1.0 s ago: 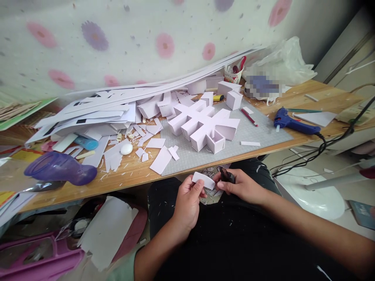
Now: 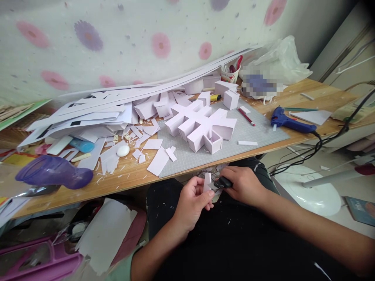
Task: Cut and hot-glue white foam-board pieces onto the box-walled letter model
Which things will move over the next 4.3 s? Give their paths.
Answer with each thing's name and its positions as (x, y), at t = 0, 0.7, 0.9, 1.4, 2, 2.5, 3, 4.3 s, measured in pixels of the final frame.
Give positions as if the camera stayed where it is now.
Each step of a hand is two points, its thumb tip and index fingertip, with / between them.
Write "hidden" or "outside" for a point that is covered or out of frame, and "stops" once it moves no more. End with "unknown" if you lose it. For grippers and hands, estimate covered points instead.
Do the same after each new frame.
small white foam-board piece: (207, 183) (207, 185) (208, 186) (209, 188) (209, 189) (208, 187) (209, 188) (214, 171)
black utility knife: (226, 183) (224, 185) (224, 184) (223, 182) (229, 178) (223, 186) (223, 183) (241, 160)
left hand: (214, 191)/(210, 187) (215, 193)/(210, 189) (213, 192)/(211, 191) (214, 193)/(212, 195) (213, 195)/(210, 196) (213, 193)/(210, 193) (214, 195)/(211, 195) (212, 175)/(207, 170)
right hand: (222, 182)/(223, 183) (220, 181)/(222, 183) (219, 180)/(222, 182) (224, 181)/(223, 180) (227, 179)/(227, 180) (222, 186)/(221, 186) (223, 182)/(221, 182) (223, 171)/(222, 167)

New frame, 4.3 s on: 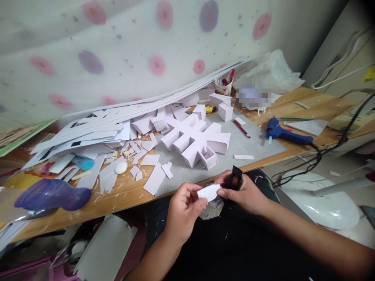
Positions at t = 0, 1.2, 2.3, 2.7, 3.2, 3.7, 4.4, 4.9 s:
small white foam-board piece: (209, 192) (202, 145) (204, 147) (204, 147) (202, 144) (199, 141) hidden hidden
black utility knife: (236, 180) (244, 166) (243, 168) stops
left hand: (206, 197)/(202, 190) (199, 142)/(201, 143) (202, 146)/(201, 149) (202, 147)/(201, 150) (202, 147)/(201, 150) (199, 141)/(199, 144) (202, 146)/(201, 149) (204, 146)/(204, 149)
right hand: (217, 192)/(217, 187) (229, 167)/(231, 175) (228, 168)/(232, 176) stops

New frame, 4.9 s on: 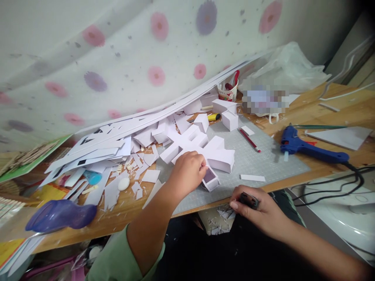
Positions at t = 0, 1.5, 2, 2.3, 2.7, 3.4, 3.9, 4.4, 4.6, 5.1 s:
small white foam-board piece: hidden (187, 168) (207, 222) (202, 231) (199, 239) (202, 248) (203, 249) (201, 221) (193, 181) (201, 165)
black utility knife: (249, 201) (244, 192) (232, 215) (229, 230) (219, 243) (223, 238) (225, 234) (234, 222) (249, 199) (258, 191)
left hand: (204, 166)/(205, 170) (181, 163)/(176, 167) (213, 227)/(204, 203) (214, 242)/(206, 227) (208, 248)/(198, 253) (209, 256)/(203, 263) (212, 256)/(205, 251) (191, 220)/(192, 226) (183, 183)/(188, 179) (194, 163)/(195, 167)
right hand: (229, 201)/(236, 209) (227, 192)/(218, 177) (212, 225)/(212, 214) (213, 232)/(210, 222) (217, 237)/(214, 235) (221, 235)/(218, 232) (213, 235)/(220, 239) (218, 224)/(219, 223) (230, 201)/(229, 200) (239, 193)/(236, 194)

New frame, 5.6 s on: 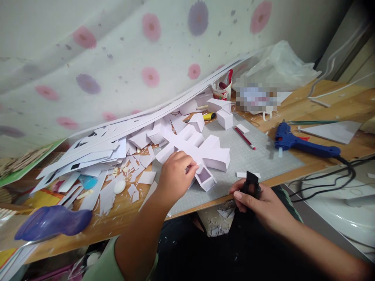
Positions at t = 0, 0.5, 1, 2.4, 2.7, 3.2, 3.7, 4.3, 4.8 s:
small white foam-board piece: (198, 167) (200, 168) hidden hidden (185, 168) hidden hidden (182, 168) (188, 180)
black utility knife: (250, 189) (250, 190) (251, 191) (248, 190) (267, 180) (253, 152) stops
blue hot glue gun: (301, 144) (301, 144) (301, 144) (301, 144) (301, 144) (301, 144) (301, 144) (295, 143) (293, 139)
left hand: (196, 165)/(195, 170) (198, 167)/(197, 174) (198, 168)/(197, 172) (195, 166)/(196, 169) (177, 166)/(180, 168) (199, 169)/(199, 168) (195, 164)/(199, 167) (175, 169)/(172, 163) (185, 190)/(180, 186)
right hand: (233, 192)/(232, 193) (233, 193)/(231, 195) (233, 194)/(231, 196) (233, 193)/(231, 192) (249, 171)/(247, 150) (226, 175)/(217, 164) (212, 193)/(200, 184) (292, 153)/(290, 141) (309, 150)/(301, 136)

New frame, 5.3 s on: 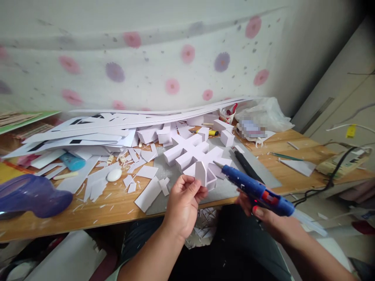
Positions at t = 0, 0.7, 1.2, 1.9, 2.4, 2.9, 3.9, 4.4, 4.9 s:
small white foam-board piece: (200, 173) (199, 178) (197, 178) (190, 177) (194, 190) (190, 190) (190, 187) (190, 185) (192, 188)
blue hot glue gun: (257, 191) (247, 187) (248, 191) (241, 204) (253, 196) (250, 199) (233, 199) (238, 197) (244, 197)
left hand: (202, 181)/(193, 183) (198, 183)/(191, 185) (196, 184)/(189, 185) (189, 183)/(183, 186) (185, 184)/(184, 185) (181, 184)/(174, 185) (181, 191)/(184, 192) (179, 191)/(182, 193) (179, 193)/(180, 197)
right hand: (251, 209)/(242, 194) (238, 201)/(233, 200) (238, 204)/(236, 208) (232, 219)/(230, 217) (243, 209)/(238, 204) (241, 211)/(238, 209) (225, 212)/(226, 210) (230, 210)/(228, 206) (239, 208)/(237, 208)

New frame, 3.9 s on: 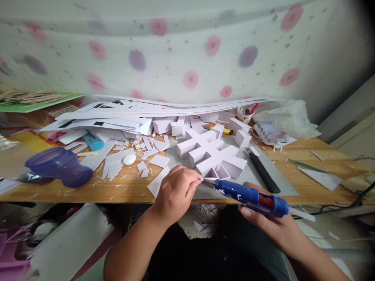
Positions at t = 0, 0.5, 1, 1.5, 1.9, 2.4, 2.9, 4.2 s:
small white foam-board piece: (206, 179) (206, 177) (209, 180) (208, 177) (210, 174) (223, 159) (226, 157) (224, 159)
blue hot glue gun: (251, 197) (255, 197) (261, 197) (305, 171) (287, 175) (301, 178) stops
left hand: (196, 182)/(201, 182) (195, 181)/(199, 183) (195, 183)/(197, 187) (196, 173)/(187, 168) (199, 170)/(192, 168) (215, 154)/(218, 151) (218, 153)/(222, 152) (220, 159)/(223, 160)
right hand: (241, 209)/(240, 207) (245, 208)/(243, 203) (254, 207)/(251, 207) (298, 178)/(300, 170) (305, 185)/(293, 171) (248, 192)/(244, 187) stops

